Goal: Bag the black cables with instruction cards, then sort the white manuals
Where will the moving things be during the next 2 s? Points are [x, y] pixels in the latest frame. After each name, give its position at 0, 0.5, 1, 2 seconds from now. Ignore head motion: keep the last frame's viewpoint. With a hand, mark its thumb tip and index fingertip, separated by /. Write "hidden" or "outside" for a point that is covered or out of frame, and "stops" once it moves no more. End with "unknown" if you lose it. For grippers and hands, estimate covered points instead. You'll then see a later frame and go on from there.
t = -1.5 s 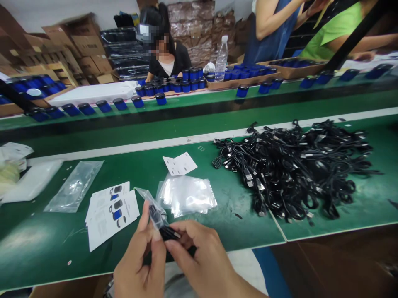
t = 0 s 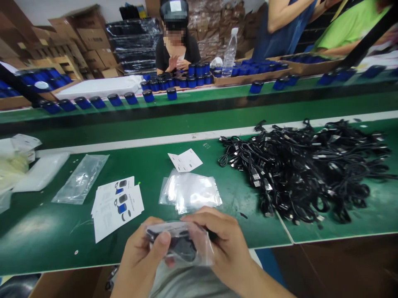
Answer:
clear zip bag with instruction card: [180, 243] [180, 245] [172, 230] [183, 248]
coiled black cable: [177, 245] [177, 245] [167, 232] [182, 251]
left hand: [170, 228]/[172, 234] [170, 223]/[168, 236] [153, 218]/[157, 228] [171, 234]/[174, 239]
right hand: [189, 233]/[178, 227] [193, 233]/[190, 236] [202, 231]/[198, 215] [198, 228]/[196, 233]

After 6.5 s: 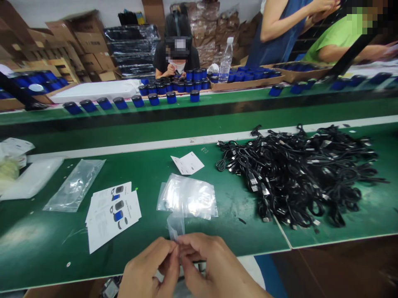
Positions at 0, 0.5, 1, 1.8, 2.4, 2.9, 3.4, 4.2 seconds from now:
small clear zip bag: [176, 230] [173, 228] [167, 231] [162, 227] [181, 232] [169, 221] [167, 224] [163, 227]
folded white instruction card: [188, 163] [188, 163] [188, 163] [189, 226] [184, 242] [177, 227] [169, 225] [158, 222]
left hand: [176, 250]/[175, 267] [171, 245]/[169, 257] [159, 240]/[151, 264] [154, 235]/[156, 252] [176, 247]/[180, 248] [178, 252]/[182, 257] unknown
right hand: [183, 257]/[169, 242] [182, 246]/[177, 255] [192, 193]/[196, 177] [194, 236]/[196, 219] [200, 258]/[187, 254] [191, 240]/[192, 243] [223, 164]/[216, 161] [202, 266]/[195, 271]

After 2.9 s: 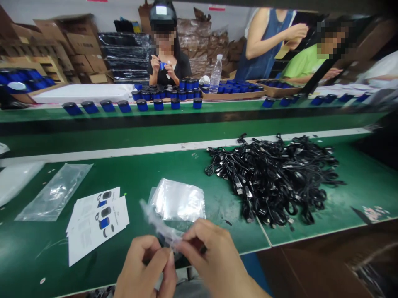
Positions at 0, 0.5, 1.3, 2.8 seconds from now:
small clear zip bag: [159, 225] [156, 228] [152, 232] [148, 227]
folded white instruction card: [167, 231] [159, 229] [147, 227] [145, 222]
coiled black cable: hidden hidden [190, 265] [164, 252]
right hand: [180, 243]/[180, 246] [212, 169]/[205, 166] [190, 267]/[183, 273] [173, 253]/[160, 259]

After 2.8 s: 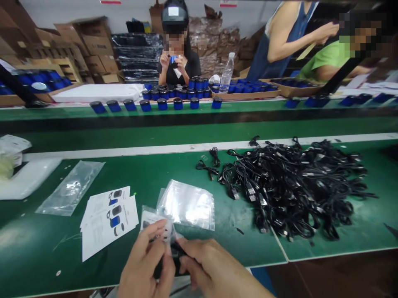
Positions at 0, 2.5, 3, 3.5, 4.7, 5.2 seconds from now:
small clear zip bag: [157, 229] [178, 265] hidden hidden hidden hidden
folded white instruction card: [155, 225] [180, 269] hidden hidden hidden hidden
coiled black cable: [174, 257] [176, 266] hidden hidden hidden hidden
stack of white manuals: [109, 220] [109, 220] [109, 220] [109, 220] [104, 241] [101, 242]
left hand: [167, 251]/[172, 248] [173, 246]/[174, 255] unknown
right hand: [184, 260]/[170, 265] [187, 246]/[185, 254] [186, 229]/[180, 216] [138, 229]/[130, 212] [114, 239]/[109, 220] [115, 239]/[119, 219]

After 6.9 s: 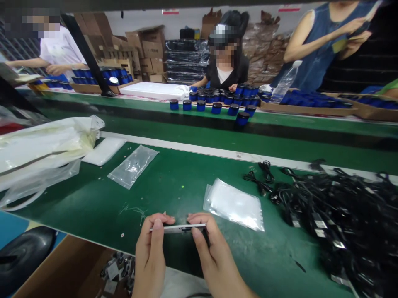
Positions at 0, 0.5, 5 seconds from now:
stack of white manuals: [178, 228] [180, 230] [233, 266]
right hand: [197, 230]/[190, 224] [197, 230]/[190, 227] [251, 271]/[252, 285]

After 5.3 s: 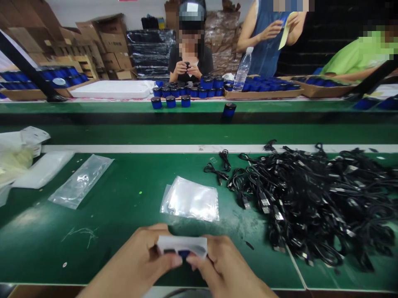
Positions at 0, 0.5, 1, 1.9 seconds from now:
stack of white manuals: [182, 247] [183, 249] [187, 253] [221, 189]
left hand: [179, 254]/[182, 259] [173, 247]/[186, 246] [184, 252]/[181, 284] [199, 210]/[194, 185]
right hand: [192, 254]/[194, 271] [193, 239]/[190, 254] [201, 257]/[194, 269] [220, 201]/[215, 193]

